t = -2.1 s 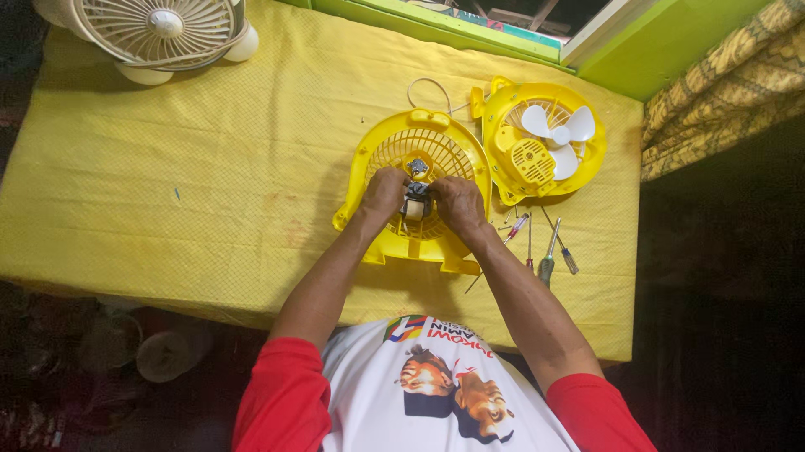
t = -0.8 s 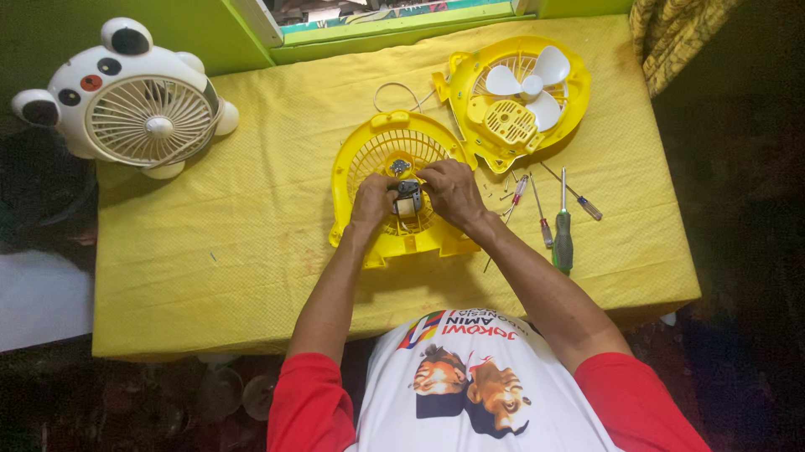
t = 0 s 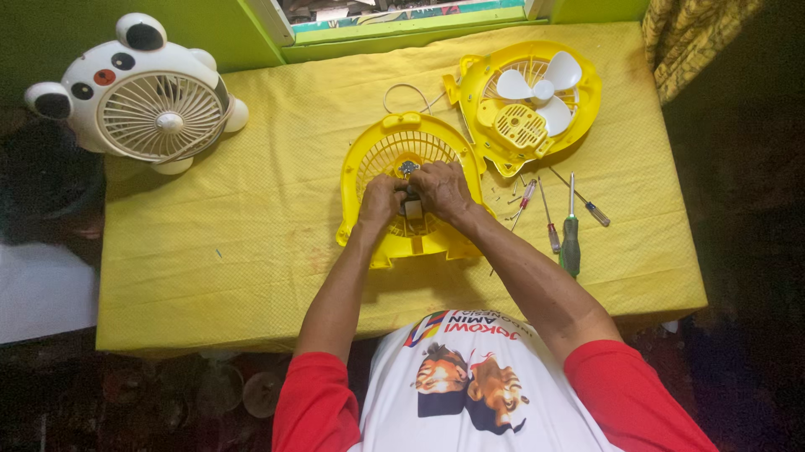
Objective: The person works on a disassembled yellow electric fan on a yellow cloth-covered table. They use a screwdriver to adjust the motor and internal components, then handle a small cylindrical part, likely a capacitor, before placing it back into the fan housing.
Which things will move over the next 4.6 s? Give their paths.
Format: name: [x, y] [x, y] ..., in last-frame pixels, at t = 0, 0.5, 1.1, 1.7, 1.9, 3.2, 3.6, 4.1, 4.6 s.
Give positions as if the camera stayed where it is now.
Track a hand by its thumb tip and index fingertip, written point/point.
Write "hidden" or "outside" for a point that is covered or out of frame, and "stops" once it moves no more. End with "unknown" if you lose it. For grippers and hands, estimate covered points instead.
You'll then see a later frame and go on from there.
small metal fan motor: [411, 201] [414, 200] [421, 202] [421, 202] [421, 202] [421, 202] [421, 202] [426, 201] [428, 200]
left hand: [405, 197]/[407, 183] [404, 192]/[405, 180] [501, 193]/[498, 185] [518, 189]/[507, 171] [519, 184]/[506, 185] [517, 176]/[512, 176] [499, 172]/[501, 171] [410, 190]/[413, 172] [407, 190]/[414, 173]
right hand: [412, 188]/[418, 188] [457, 161]/[453, 155] [559, 190]/[557, 186] [548, 202]/[548, 199] [533, 203]/[533, 201] [545, 204]/[545, 201] [536, 192]/[531, 182] [461, 184]/[458, 177] [436, 184]/[435, 178]

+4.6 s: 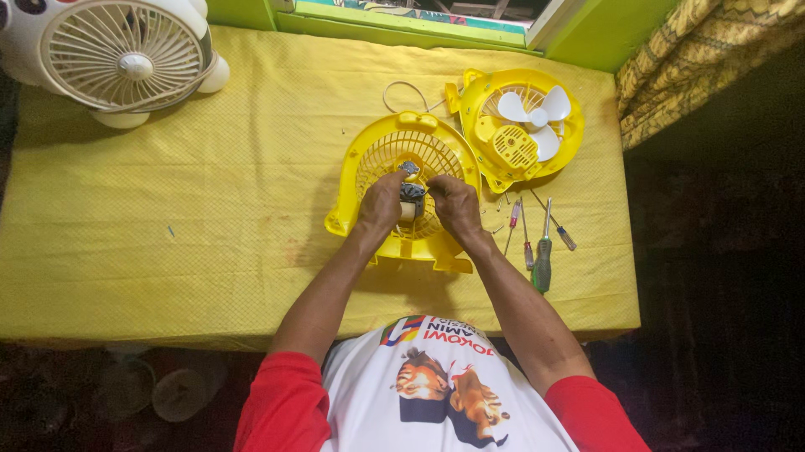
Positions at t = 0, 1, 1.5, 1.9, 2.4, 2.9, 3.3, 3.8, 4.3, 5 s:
left hand: [398, 189]/[407, 172] [394, 188]/[396, 175] [390, 191]/[397, 184] [393, 193]/[400, 182] [395, 189]/[398, 183] [461, 200]/[458, 191] [522, 227]/[525, 214] [506, 245]/[495, 221] [501, 245]/[484, 219] [538, 243]/[519, 216]
right hand: [430, 188]/[430, 182] [419, 193]/[425, 191] [427, 190]/[424, 186] [427, 189]/[430, 188] [433, 185]/[434, 179] [518, 203]/[519, 198] [547, 231]/[547, 227] [537, 236]/[534, 232] [513, 240]/[516, 235] [543, 227]/[543, 227]

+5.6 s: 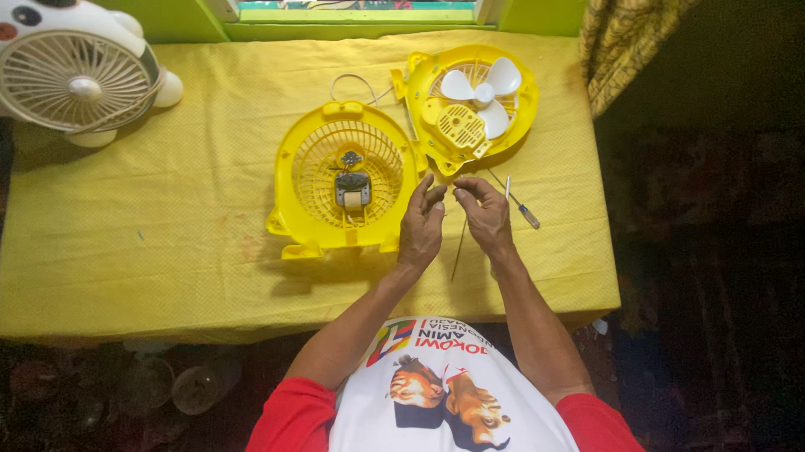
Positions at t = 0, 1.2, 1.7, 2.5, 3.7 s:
small metal fan motor: [352, 190] [365, 187] [367, 189] [366, 191] [375, 194]
left hand: [439, 205]/[430, 177] [305, 148]/[323, 146] [311, 148]/[326, 147] [308, 150]/[324, 150] [333, 165]/[328, 146]
right hand: [458, 192]/[455, 183] [342, 174]/[338, 170] [334, 174]/[332, 170] [329, 178]/[333, 171] [369, 164]/[364, 156]

